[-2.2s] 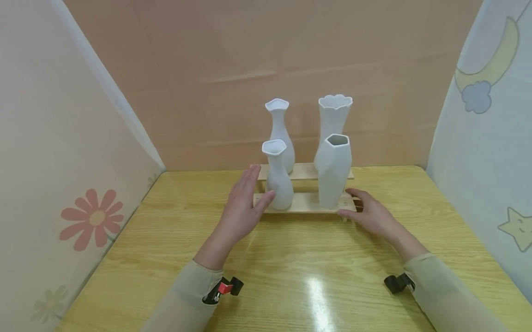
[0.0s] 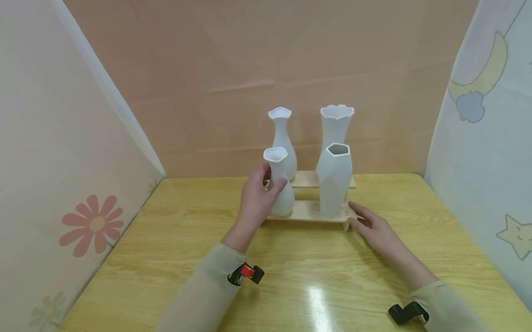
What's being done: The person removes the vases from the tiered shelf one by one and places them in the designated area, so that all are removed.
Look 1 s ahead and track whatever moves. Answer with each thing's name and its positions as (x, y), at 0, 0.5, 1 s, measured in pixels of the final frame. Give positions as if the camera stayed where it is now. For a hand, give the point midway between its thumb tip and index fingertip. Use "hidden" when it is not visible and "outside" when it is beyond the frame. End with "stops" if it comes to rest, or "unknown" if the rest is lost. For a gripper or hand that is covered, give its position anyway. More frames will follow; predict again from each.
small white narrow-necked vase: (280, 183) (271, 184) (248, 185)
left hand: (285, 173) (274, 172) (251, 176)

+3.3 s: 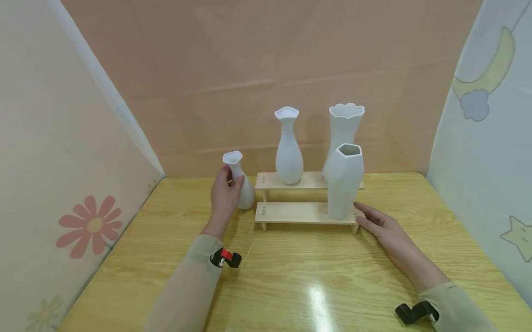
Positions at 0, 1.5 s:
left hand: (241, 171) (262, 177)

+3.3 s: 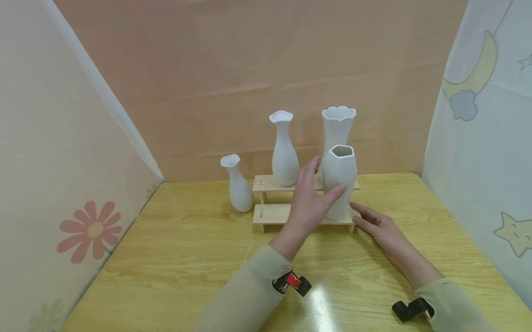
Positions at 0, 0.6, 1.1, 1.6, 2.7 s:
white faceted vase with pentagonal opening: (339, 183) (339, 183) (339, 183) (339, 184) (315, 189)
left hand: (338, 171) (343, 168) (345, 171) (346, 171) (321, 180)

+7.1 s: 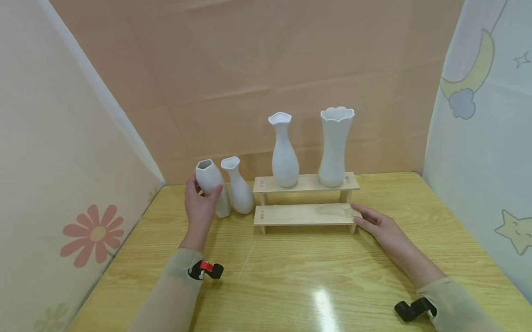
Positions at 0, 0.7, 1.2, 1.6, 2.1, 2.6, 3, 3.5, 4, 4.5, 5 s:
left hand: (212, 180) (211, 178) (211, 178) (210, 178) (200, 171) (218, 164) (243, 157) (268, 154) (278, 149) (282, 148) (287, 148)

